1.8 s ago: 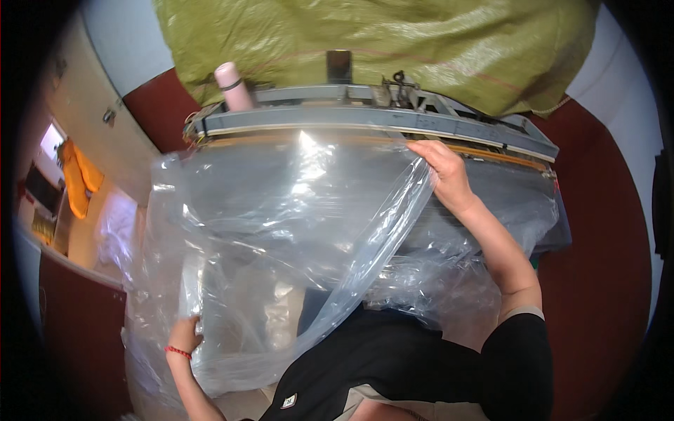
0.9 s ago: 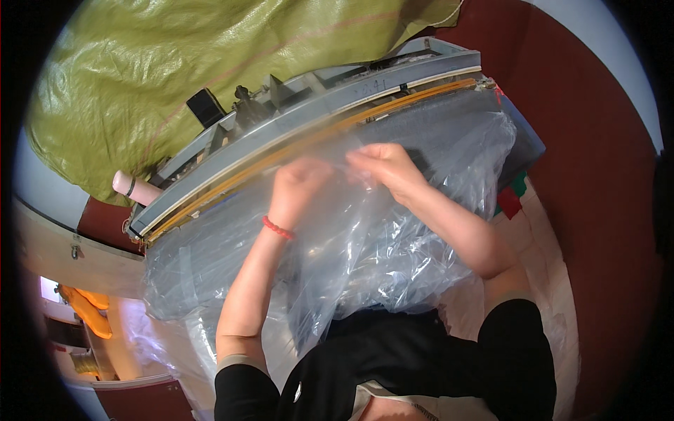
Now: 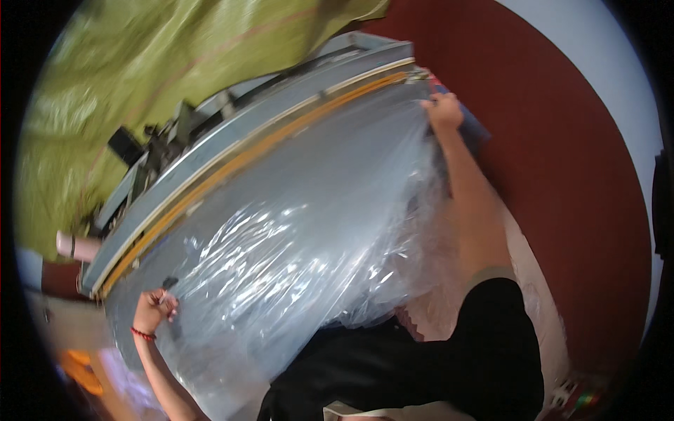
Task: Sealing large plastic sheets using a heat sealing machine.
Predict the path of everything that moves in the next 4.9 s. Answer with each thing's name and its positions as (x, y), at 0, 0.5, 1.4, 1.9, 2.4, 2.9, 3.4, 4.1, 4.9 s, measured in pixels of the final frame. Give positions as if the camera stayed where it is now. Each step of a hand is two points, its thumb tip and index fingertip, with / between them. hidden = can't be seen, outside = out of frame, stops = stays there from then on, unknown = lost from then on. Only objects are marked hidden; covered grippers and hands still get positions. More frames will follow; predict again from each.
large clear plastic sheet: (305, 247) (265, 277) (259, 294) (273, 265) (260, 252) (257, 277) (243, 312) (254, 310) (253, 301)
left hand: (174, 302)/(174, 306) (150, 272)/(152, 268) (166, 256)/(160, 254) (123, 263)/(128, 264) (119, 265)/(121, 269) (115, 284)/(113, 284) (161, 322)/(159, 320) (145, 331)/(139, 319) (149, 318)/(148, 329)
right hand: (427, 103)/(437, 99) (449, 92)/(454, 93) (514, 107)/(510, 106) (425, 83)/(426, 83) (394, 80)/(400, 79) (306, 87)/(312, 72) (333, 157)/(340, 157) (403, 130)/(410, 134) (443, 129)/(449, 132)

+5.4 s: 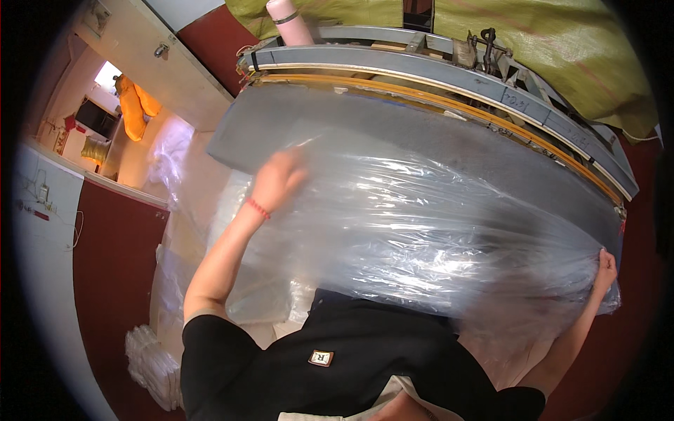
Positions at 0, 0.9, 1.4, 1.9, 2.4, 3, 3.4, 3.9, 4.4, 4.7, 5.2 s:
large clear plastic sheet: (416, 237) (443, 205) (452, 202) (443, 230) (440, 235) (405, 233) (391, 240) (424, 254) (412, 216) (447, 219) (466, 265)
left hand: (306, 173)/(301, 150) (288, 77)/(288, 83) (271, 78)/(277, 83) (275, 173)/(271, 162) (231, 181)/(233, 177) (467, 106)/(461, 72) (432, 118)/(421, 112) (262, 259)/(266, 257) (238, 108)/(228, 97) (243, 108)/(238, 101) (484, 192)/(487, 190)
right hand: (605, 251)/(603, 254) (598, 180)/(598, 185) (608, 185)/(606, 186) (612, 293)/(612, 308) (603, 168)/(594, 162) (503, 139)/(508, 136) (455, 122)/(460, 104) (618, 297)/(618, 296) (623, 265)/(622, 268) (617, 256)/(619, 260) (617, 253)/(616, 260)

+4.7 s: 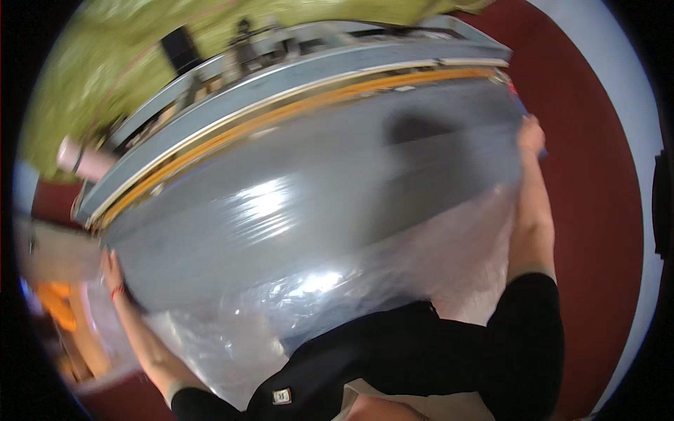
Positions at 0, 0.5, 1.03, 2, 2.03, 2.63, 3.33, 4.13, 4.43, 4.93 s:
large clear plastic sheet: (326, 232) (385, 235) (365, 221) (304, 261) (303, 260) (308, 267) (329, 221) (318, 221) (304, 251) (268, 315)
left hand: (112, 256)/(105, 251) (331, 201)/(337, 190) (496, 286)/(499, 276) (92, 322)/(84, 317) (112, 315)/(101, 306) (170, 252)/(161, 245) (119, 216)/(124, 219) (112, 218)/(114, 214) (126, 248)/(126, 248) (144, 328)/(140, 322)
right hand: (523, 116)/(527, 117) (521, 115)/(524, 120) (516, 112)/(518, 115) (520, 111)/(523, 114) (523, 112)/(526, 115) (534, 113)/(530, 116) (491, 80)/(489, 80) (491, 64)/(484, 68) (537, 95)/(538, 92) (185, 272)/(189, 267)

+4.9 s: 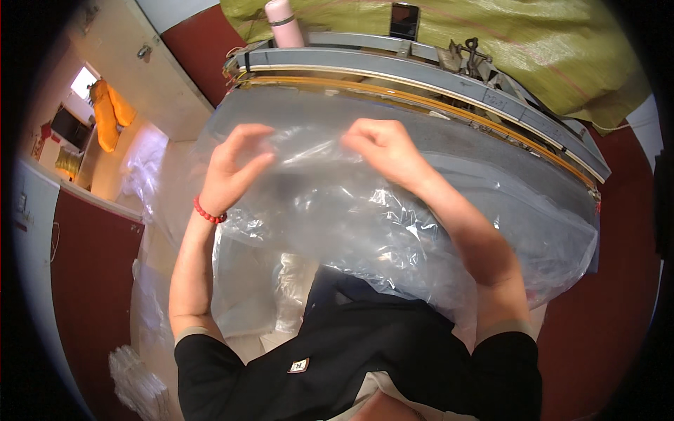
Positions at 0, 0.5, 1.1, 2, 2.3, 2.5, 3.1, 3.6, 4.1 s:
large clear plastic sheet: (379, 221) (389, 248) (429, 233) (452, 238) (449, 251) (440, 226) (419, 239) (401, 235) (399, 240)
left hand: (265, 153)/(266, 146) (214, 208)/(219, 206) (235, 113)/(228, 107) (541, 314)/(542, 302) (526, 245)/(546, 246) (362, 206)/(355, 55) (173, 195)/(189, 138) (219, 199)/(232, 190) (227, 215)/(234, 205)
right hand: (349, 144)/(351, 145) (608, 260)/(605, 262) (598, 252)/(598, 256) (598, 244)/(597, 248) (599, 244)/(598, 248) (601, 247)/(599, 250) (597, 240)/(600, 246) stops

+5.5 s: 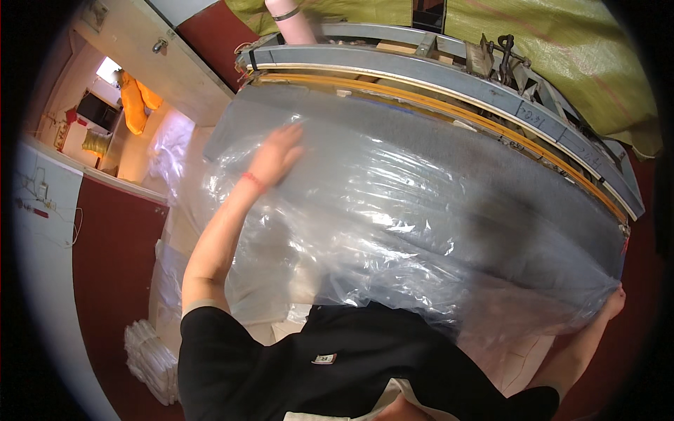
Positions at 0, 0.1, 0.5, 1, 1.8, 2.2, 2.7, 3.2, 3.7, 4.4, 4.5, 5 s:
large clear plastic sheet: (395, 237) (397, 238) (416, 248) (457, 227) (454, 219) (420, 221) (364, 253) (402, 272) (402, 281) (372, 240) (369, 227) (419, 217)
left hand: (301, 148)/(300, 132) (303, 140)/(300, 131) (308, 123)/(304, 120) (252, 89)/(254, 96) (261, 80)/(264, 80) (268, 110)/(271, 110) (241, 186)/(245, 183) (212, 185)/(217, 183) (258, 263)/(263, 259) (158, 141)/(155, 143) (134, 95)/(131, 98) (227, 119)/(218, 113)
right hand: (621, 286)/(621, 291) (627, 293)/(624, 291) (629, 333)/(628, 327) (626, 231)/(624, 234) (632, 223)/(626, 225) unknown

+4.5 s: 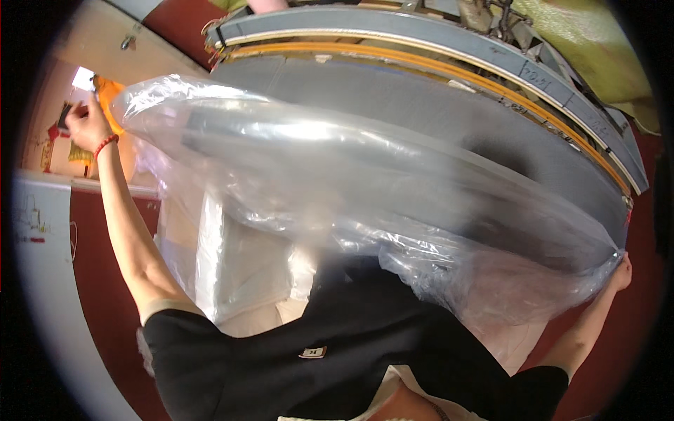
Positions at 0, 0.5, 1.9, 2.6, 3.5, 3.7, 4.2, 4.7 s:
large clear plastic sheet: (363, 195) (418, 187) (424, 198) (419, 189) (440, 229) (444, 226) (482, 222) (469, 180)
left hand: (99, 98)/(97, 102) (202, 102)/(193, 97) (321, 267)/(355, 228) (387, 138)/(395, 108) (419, 125)/(412, 120) (428, 115)/(423, 109) (342, 53)/(347, 54) (291, 41)/(286, 50)
right hand: (626, 252)/(625, 255) (618, 249)/(620, 255) (620, 248)/(621, 253) (621, 248)/(620, 254) (597, 323)/(593, 325) (596, 325)/(592, 326) (635, 272)/(634, 267) (617, 175)/(615, 181)

